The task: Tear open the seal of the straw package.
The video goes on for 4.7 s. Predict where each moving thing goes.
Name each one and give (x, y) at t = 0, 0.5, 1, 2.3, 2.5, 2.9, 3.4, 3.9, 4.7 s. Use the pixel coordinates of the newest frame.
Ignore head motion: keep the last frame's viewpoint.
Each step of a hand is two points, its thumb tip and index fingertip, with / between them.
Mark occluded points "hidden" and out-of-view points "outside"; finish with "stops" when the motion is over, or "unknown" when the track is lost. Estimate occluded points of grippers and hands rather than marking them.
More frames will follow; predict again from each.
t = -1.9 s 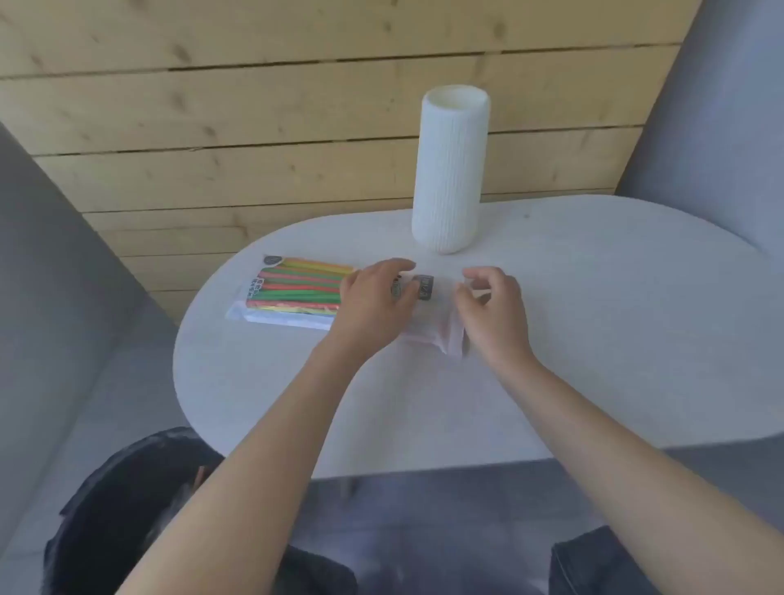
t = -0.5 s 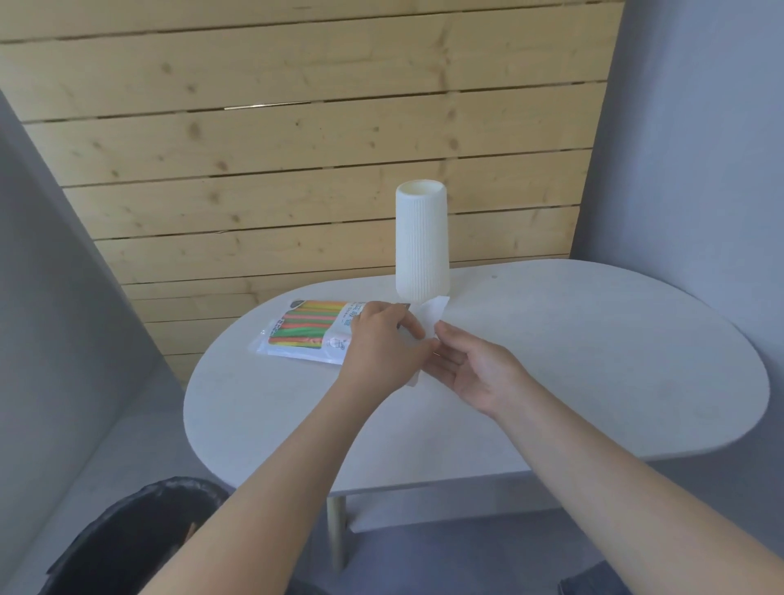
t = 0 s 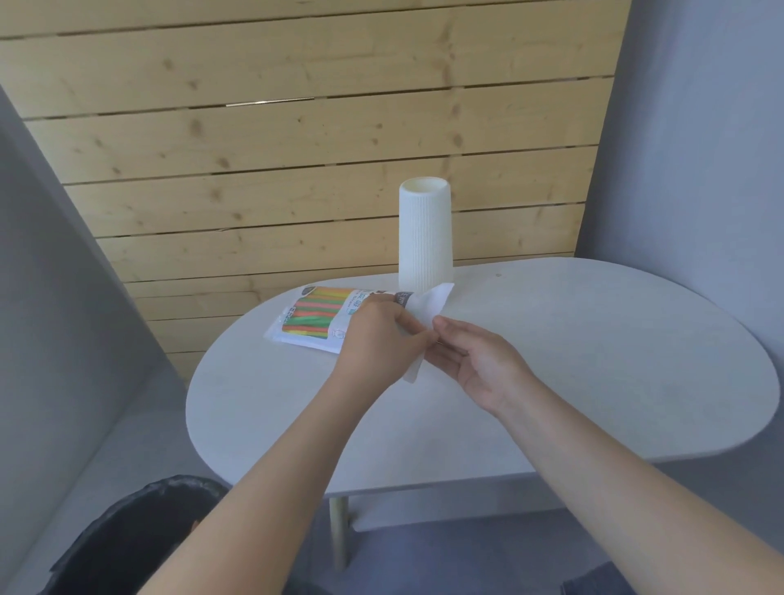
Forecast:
plastic straw package: (353, 319) (353, 318) (360, 299) (359, 285) (357, 290) (370, 290) (376, 292) (379, 294) (373, 312)
left hand: (434, 325)/(422, 332) (422, 320)/(420, 338) (411, 318)/(402, 325) (430, 397)/(416, 248) (428, 378)/(426, 250) (426, 320)/(410, 256) (432, 319)/(403, 240) (373, 269)/(402, 276) (363, 285)/(365, 293)
right hand: (432, 322)/(425, 323) (426, 323)/(419, 321) (423, 323)/(417, 323) (427, 297)/(428, 305) (431, 295)/(430, 304) (445, 292)/(446, 302) (434, 291)/(426, 279) (442, 299)/(428, 294) (428, 285)/(414, 283)

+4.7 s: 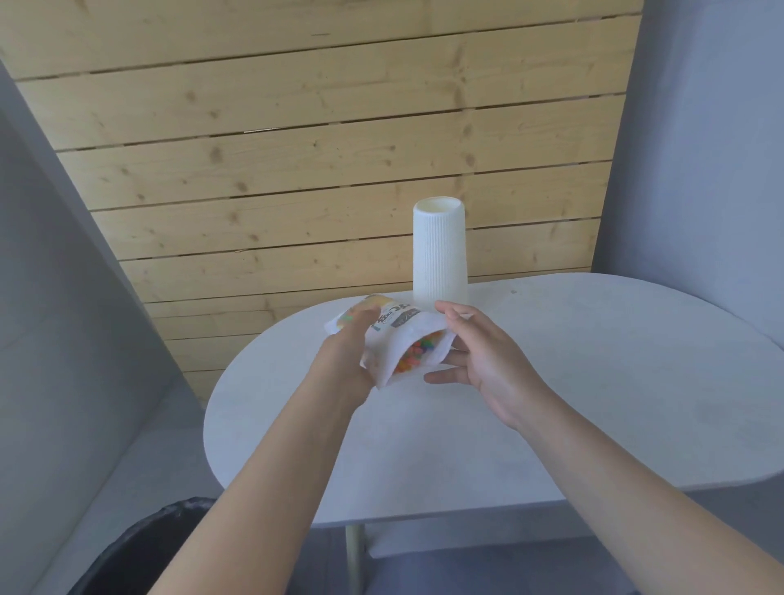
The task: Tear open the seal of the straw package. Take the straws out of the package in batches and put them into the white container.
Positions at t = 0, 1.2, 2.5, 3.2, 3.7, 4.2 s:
plastic straw package: (390, 334) (320, 292) (317, 300) (328, 322) (328, 314) (313, 299)
bunch of mostly green straws: hidden hidden (467, 332) (478, 310) (511, 283) (467, 228)
left hand: (379, 306)/(381, 314) (355, 272)/(345, 268) (389, 295)/(367, 279) (382, 300)/(372, 295) (400, 285)/(379, 289) (363, 258)/(372, 258)
right hand: (445, 307)/(431, 304) (441, 316)/(412, 328) (472, 298)/(456, 307) (489, 274)/(488, 283) (505, 241)/(503, 254) (480, 177)/(456, 185)

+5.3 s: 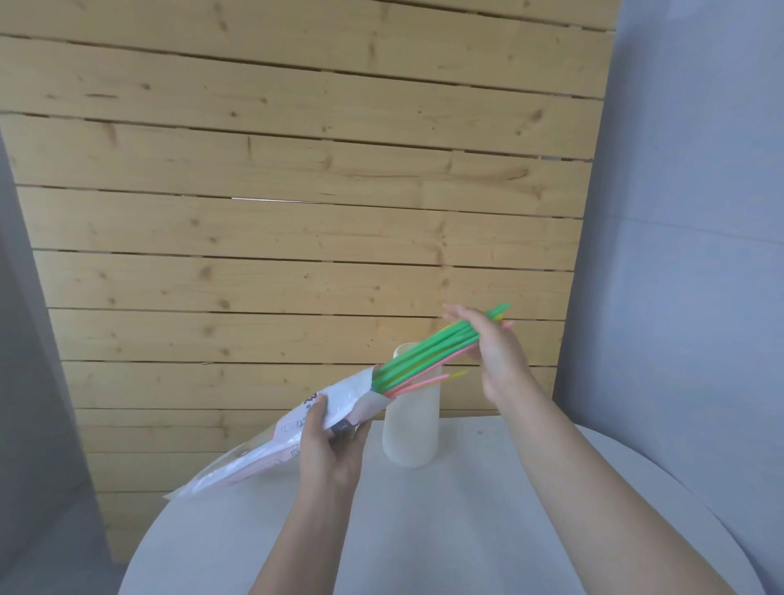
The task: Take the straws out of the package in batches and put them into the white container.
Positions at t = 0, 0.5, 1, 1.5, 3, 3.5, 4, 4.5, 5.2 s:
bunch of mostly green straws: (431, 352) (476, 333) (525, 308) (520, 289) (440, 306) (445, 374) (444, 393) (445, 398) (476, 388)
left hand: (334, 391)/(340, 388) (341, 397)/(346, 395) (338, 406)/(345, 405) (337, 408)/(346, 407) (347, 405)/(355, 402) stops
right hand: (453, 306)/(437, 311) (538, 260)/(539, 277) (615, 229)/(619, 247) (601, 198)/(591, 231) (426, 227)/(442, 255) (431, 296)/(436, 322) (429, 327)/(446, 344) (426, 342)/(437, 349) (477, 330)/(478, 341)

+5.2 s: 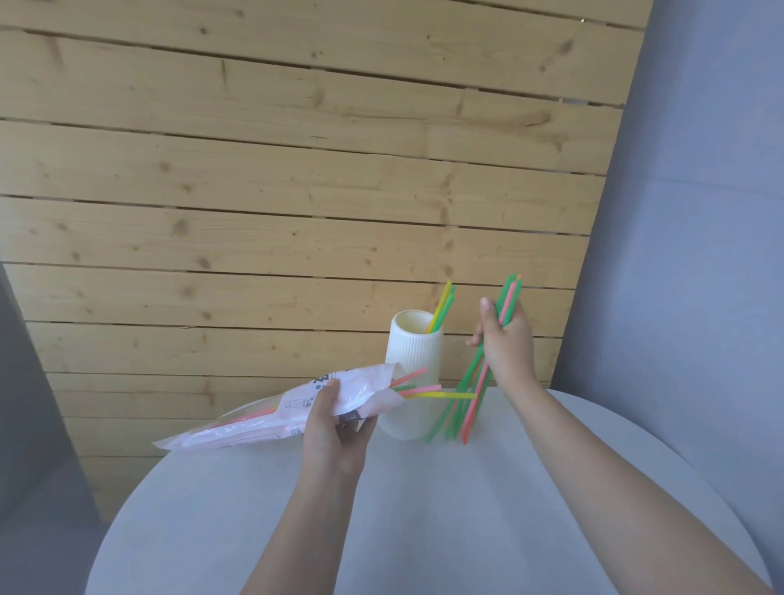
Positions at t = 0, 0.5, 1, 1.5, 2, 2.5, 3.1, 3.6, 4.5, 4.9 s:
plastic straw package: (290, 411) (284, 417) (277, 413) stops
bunch of mostly green straws: (480, 361) (540, 214) (472, 246) (483, 250) (448, 263) (436, 290) (448, 305) (438, 311) (437, 313) (425, 312)
right hand: (485, 298)/(485, 309) (588, 132)/(592, 137) (515, 162)/(525, 168) (529, 171)/(537, 180) (450, 171)/(461, 181) (429, 227)/(435, 241) (436, 266)/(435, 287) (424, 291)/(423, 295) (433, 275)/(439, 298) (433, 273)/(440, 305)

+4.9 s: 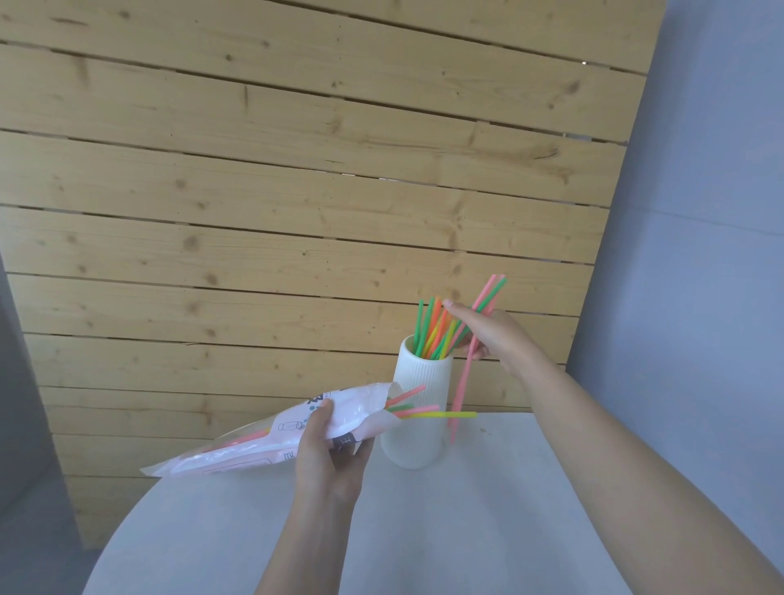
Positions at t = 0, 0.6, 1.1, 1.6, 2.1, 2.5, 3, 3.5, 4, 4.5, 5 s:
plastic straw package: (279, 434) (287, 438) (290, 440) (289, 440) (281, 445) (281, 445) (278, 439) (279, 434) (283, 430) (269, 434) (250, 440)
pair of pink straws: (469, 362) (496, 384) (523, 402) (528, 410) (545, 290) (492, 250) (439, 336) (439, 336) hidden hidden hidden
left hand: (340, 398)/(346, 397) (346, 402)/(351, 400) (350, 406)/(353, 405) (349, 407)/(353, 405) (343, 409)/(349, 408) (343, 410)/(347, 408) (340, 405)/(345, 402) (338, 396)/(341, 399) (342, 395)/(351, 398) (329, 399)/(333, 397) (313, 401)/(317, 401)
right hand: (444, 297)/(449, 329) (492, 310)/(473, 341) (511, 320)/(523, 368) (512, 344)/(524, 387) (554, 217)/(535, 279) (496, 192)/(483, 247) (438, 268)/(462, 269) (458, 301)/(446, 304) (436, 322)/(433, 301) (436, 346)/(442, 302) (400, 361)/(434, 348)

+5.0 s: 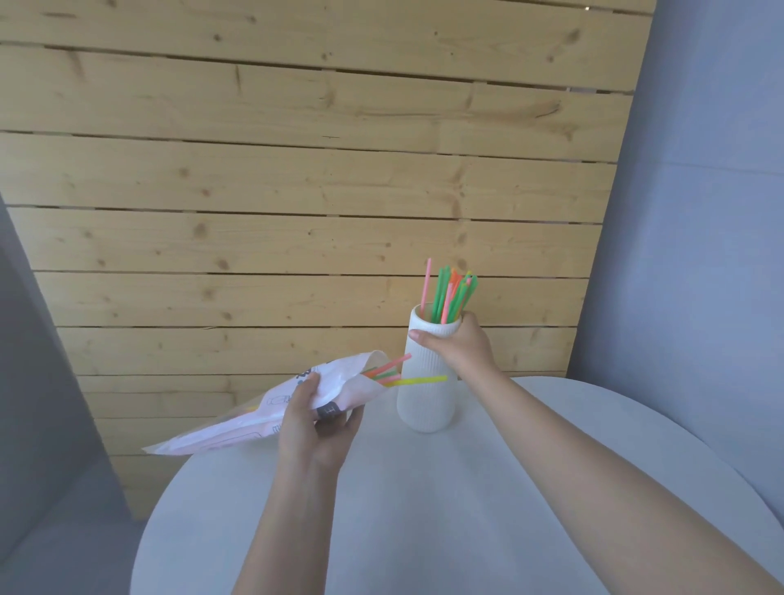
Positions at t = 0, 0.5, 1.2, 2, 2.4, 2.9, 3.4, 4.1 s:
plastic straw package: (272, 410) (280, 413) (294, 385) (276, 336) (300, 376) (313, 388) (317, 396) (327, 393)
white ribbed container: (429, 369) (439, 393) (442, 401) stops
bunch of pink and green straws: hidden hidden hidden (453, 402) (451, 376) (463, 354) (478, 350) (497, 359)
left hand: (327, 372)/(331, 371) (336, 376)/(340, 377) (349, 360)/(359, 359) (363, 344)/(355, 330) (365, 355)/(375, 348) (371, 359)/(391, 354) (374, 368)/(386, 365) (382, 370)/(397, 365)
right hand: (409, 330)/(442, 316) (435, 365)/(437, 331) (469, 361)/(465, 342) (461, 382)/(444, 378) (464, 350)/(447, 338) (476, 337)/(463, 322) (510, 323)/(499, 308) (525, 299)/(526, 302)

